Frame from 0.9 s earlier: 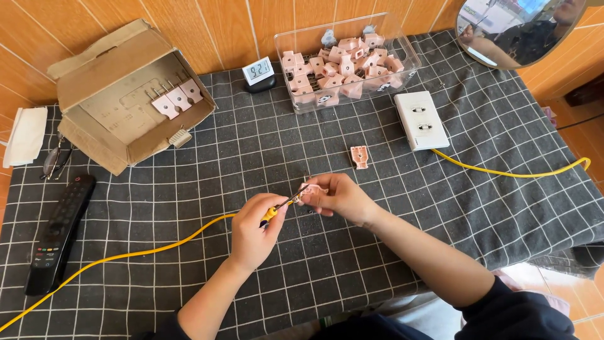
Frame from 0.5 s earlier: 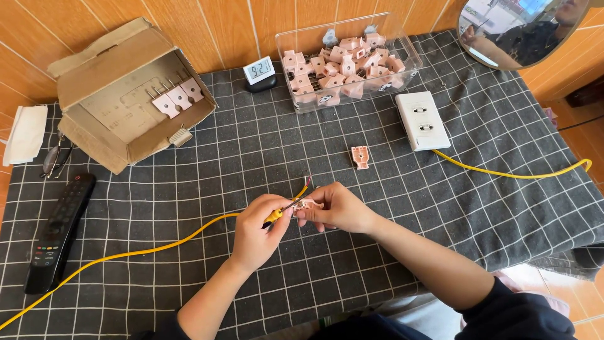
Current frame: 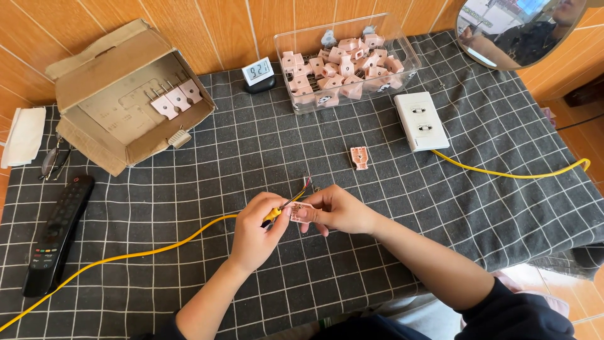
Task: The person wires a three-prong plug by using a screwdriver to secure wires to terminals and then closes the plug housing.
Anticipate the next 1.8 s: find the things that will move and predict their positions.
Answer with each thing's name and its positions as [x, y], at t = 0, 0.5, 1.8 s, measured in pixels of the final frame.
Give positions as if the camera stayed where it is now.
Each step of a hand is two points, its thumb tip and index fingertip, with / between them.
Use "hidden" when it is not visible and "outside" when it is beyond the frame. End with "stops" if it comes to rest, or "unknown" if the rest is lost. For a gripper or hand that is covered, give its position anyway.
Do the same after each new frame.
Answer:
yellow and blue screwdriver: [276, 213] [278, 214] [282, 200]
pink plug half with metal prongs: [302, 212] [308, 214] [328, 162]
left hand: [288, 207]/[291, 205] [289, 209]/[293, 206] [282, 208]/[282, 195]
right hand: [295, 214]/[297, 226] [300, 214]/[306, 229] [328, 169]/[325, 160]

